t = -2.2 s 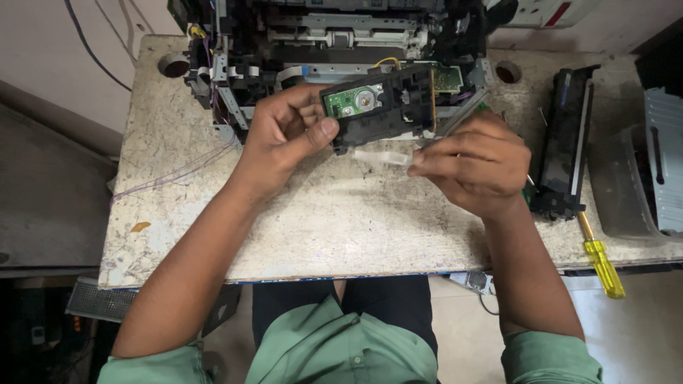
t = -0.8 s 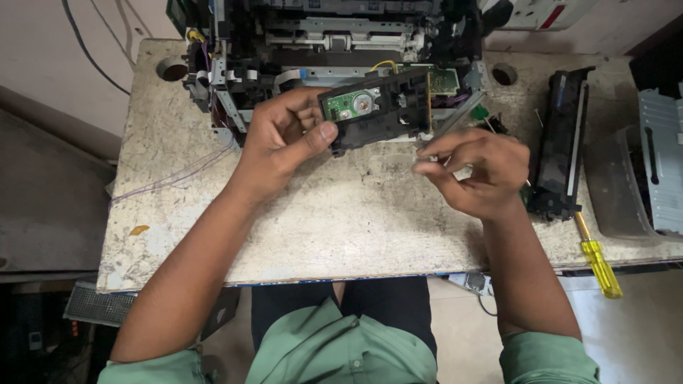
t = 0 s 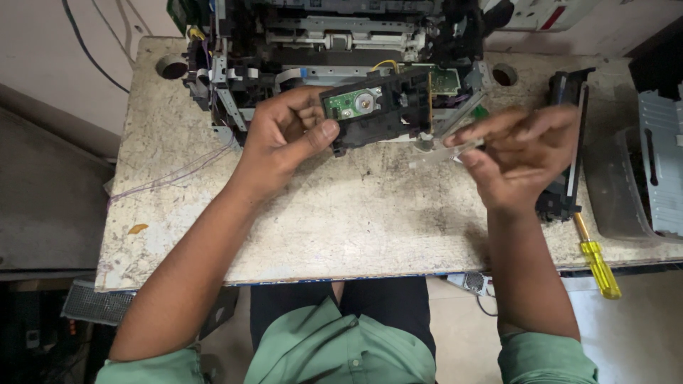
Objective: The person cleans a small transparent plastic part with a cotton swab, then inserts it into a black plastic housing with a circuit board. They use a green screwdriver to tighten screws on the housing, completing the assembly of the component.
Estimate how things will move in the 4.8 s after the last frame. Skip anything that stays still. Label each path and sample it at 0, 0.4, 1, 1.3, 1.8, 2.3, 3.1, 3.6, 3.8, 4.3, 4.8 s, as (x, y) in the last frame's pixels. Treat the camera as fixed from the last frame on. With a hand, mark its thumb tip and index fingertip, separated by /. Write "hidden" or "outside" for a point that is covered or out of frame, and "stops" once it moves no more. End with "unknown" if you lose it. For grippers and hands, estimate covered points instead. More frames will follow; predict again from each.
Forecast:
black plastic housing with green circuit board: (379, 110) (377, 115) (382, 132) (385, 152) (386, 161) (392, 142) (404, 137) (402, 126) (391, 116) (410, 119) (407, 122)
transparent plastic lens strip: (450, 151) (464, 157) (447, 156) (441, 155) (398, 170) (394, 164) (381, 169) (392, 156) (387, 142) (399, 143) (394, 146)
left hand: (338, 127)/(343, 106) (337, 129)/(341, 115) (348, 141)/(350, 127) (358, 153)/(355, 144) (371, 160)/(373, 150) (362, 149)/(362, 129) (370, 161)/(373, 121) (366, 154)/(366, 115) (357, 142)/(357, 104) (375, 168)/(376, 97) (371, 162)/(371, 105)
right hand: (474, 145)/(519, 128) (492, 135)/(536, 114) (478, 132)/(525, 113) (462, 135)/(503, 121) (391, 177)/(427, 184) (394, 167)/(417, 174) (393, 167)/(427, 187) (387, 167)/(423, 157) (413, 174)/(470, 111) (426, 147)/(440, 127) (422, 152)/(440, 105)

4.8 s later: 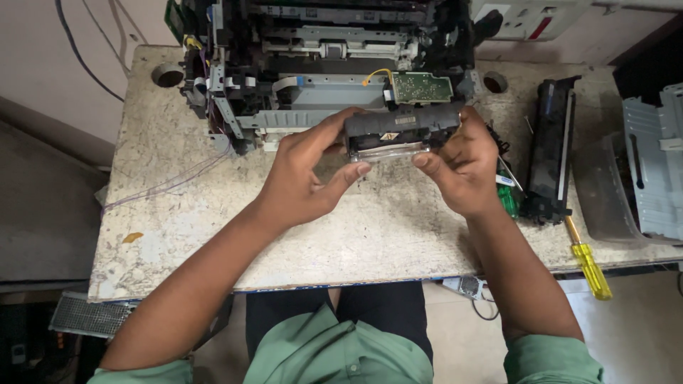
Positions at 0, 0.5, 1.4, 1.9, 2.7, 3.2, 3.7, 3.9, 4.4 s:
black plastic housing with green circuit board: (402, 129) (401, 130) (407, 124) (387, 133) (389, 131) (388, 144) (396, 150) stops
transparent plastic lens strip: (390, 153) (386, 152) (387, 142) (368, 146) (381, 145) (386, 153) (391, 162) (392, 163) (386, 172)
left hand: (368, 168)/(366, 113) (367, 163)/(363, 114) (363, 149)/(364, 105) (342, 140)/(350, 109) (367, 159)/(353, 87) (369, 171)/(364, 131) (357, 167)/(367, 144) (368, 169)/(370, 141) (373, 184)/(363, 149)
right hand: (416, 158)/(433, 112) (411, 158)/(432, 114) (414, 150)/(434, 123) (392, 161)/(408, 131) (417, 153)/(412, 111) (424, 145)/(396, 124) (436, 155)/(414, 121) (435, 161)/(419, 118) (429, 171)/(434, 131)

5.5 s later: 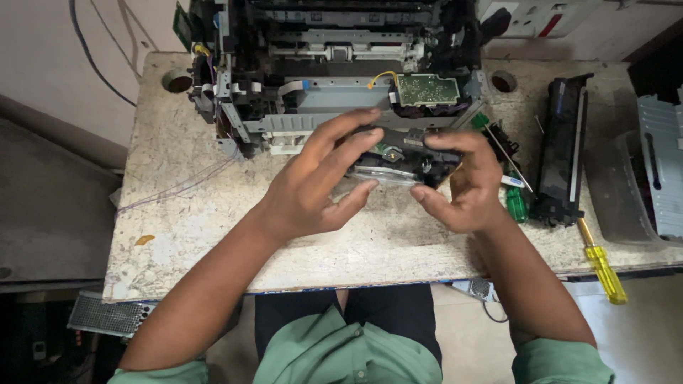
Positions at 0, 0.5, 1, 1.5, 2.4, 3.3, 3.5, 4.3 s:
black plastic housing with green circuit board: (403, 156) (408, 159) (394, 144) (384, 161) (376, 205) (392, 202) (387, 181) (391, 188)
transparent plastic lens strip: (386, 175) (387, 179) (383, 164) (383, 177) (375, 182) (496, 131) (454, 140) (436, 173)
left hand: (376, 187)/(382, 133) (374, 190)/(385, 151) (379, 185)/(371, 114) (379, 189)/(370, 133) (373, 209)/(366, 176) (379, 219)/(377, 185) (373, 203)/(360, 169) (378, 222)/(405, 186)
right hand: (415, 188)/(435, 145) (419, 182)/(438, 151) (415, 166)/(428, 107) (378, 194)/(383, 164) (377, 196)/(390, 190) (502, 138)/(498, 118) (456, 147)/(480, 118) (419, 182)/(450, 157)

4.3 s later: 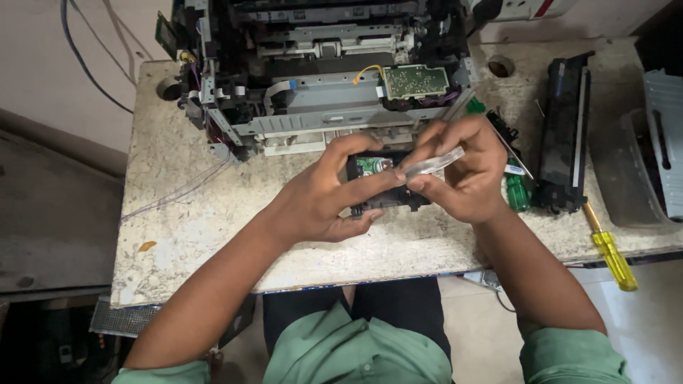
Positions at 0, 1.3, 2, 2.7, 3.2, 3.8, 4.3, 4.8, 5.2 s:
black plastic housing with green circuit board: (386, 183) (374, 162) (385, 171) (384, 172) (383, 175) (382, 174) (373, 155) stops
transparent plastic lens strip: (431, 165) (422, 164) (404, 134) (423, 162) (396, 167) (379, 184) (375, 165) stops
left hand: (377, 218)/(399, 180) (373, 199)/(353, 160) (376, 201)/(366, 156) (375, 201)/(364, 155) (377, 201)/(369, 155) (373, 202)/(369, 166) (367, 184)/(352, 154) (361, 184)/(343, 144) (363, 187)/(344, 149)
right hand: (415, 176)/(444, 149) (419, 168)/(458, 164) (433, 142)/(455, 128) (415, 172)/(434, 151) (408, 177)/(428, 163) (393, 190)/(408, 186) (387, 203)/(403, 160) (407, 164)/(414, 151) (404, 168)/(414, 157)

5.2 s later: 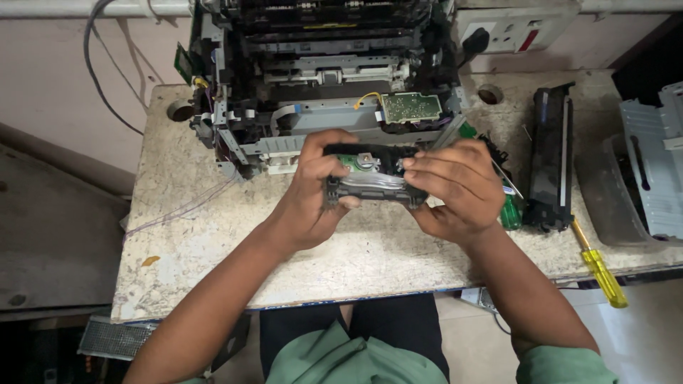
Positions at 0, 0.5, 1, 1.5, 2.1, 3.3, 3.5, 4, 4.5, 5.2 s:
black plastic housing with green circuit board: (375, 173) (375, 179) (375, 179) (374, 177) (377, 175) (376, 188) (376, 188) (375, 182) (375, 174) (372, 173)
transparent plastic lens strip: (372, 181) (378, 189) (377, 188) (380, 189) (375, 182) (375, 195) (374, 196) (371, 191) stops
left hand: (362, 204)/(345, 168) (372, 217)/(346, 184) (371, 212)/(344, 182) (363, 207)/(354, 184) (362, 204)/(344, 168) (366, 217)/(345, 183) (368, 218)/(346, 185) (367, 212)/(347, 182) (365, 206)/(358, 172) (361, 205)/(351, 182)
right hand: (402, 187)/(411, 176) (400, 188)/(414, 172) (398, 189)/(415, 173) (399, 192)/(428, 183) (395, 193)/(416, 176) (409, 197)/(413, 189) (412, 198)/(412, 191) (401, 193)/(404, 186) (392, 185)/(409, 172) (400, 185)/(421, 185)

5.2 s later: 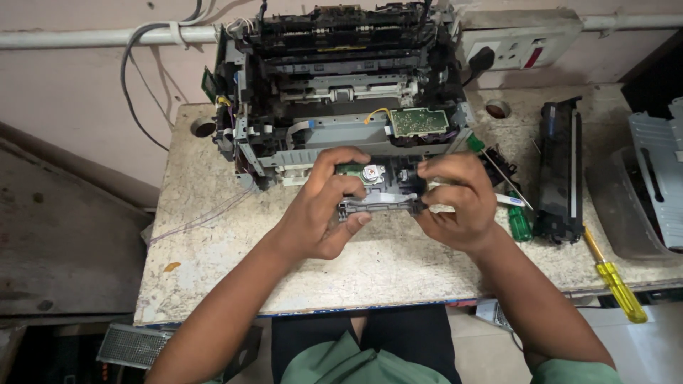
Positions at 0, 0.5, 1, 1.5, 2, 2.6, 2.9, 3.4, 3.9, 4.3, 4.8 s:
black plastic housing with green circuit board: (382, 185) (384, 187) (379, 176) (395, 172) (390, 183) (389, 187) (386, 188) (385, 188) (387, 217) (366, 223) (359, 229)
transparent plastic lens strip: (384, 198) (382, 205) (383, 195) (384, 189) (380, 203) (378, 206) (377, 208) (377, 210) (402, 228) (378, 234) (370, 234)
left hand: (371, 216)/(361, 193) (370, 220)/(355, 203) (364, 214)/(348, 200) (373, 215)/(352, 148) (347, 196)/(358, 164) (351, 194)/(358, 164) (362, 192)/(360, 169) (361, 197)/(359, 171) (352, 214)/(349, 208) (347, 274)/(349, 183) (335, 265)/(346, 189)
right hand: (409, 196)/(430, 196) (403, 203)/(415, 205) (399, 224)/(429, 123) (409, 185)/(416, 138) (407, 200)/(414, 149) (402, 202)/(406, 156) (400, 207)/(405, 160) (399, 206)/(401, 160) (395, 205)/(393, 178) (378, 213)/(380, 196) (383, 221)/(387, 198)

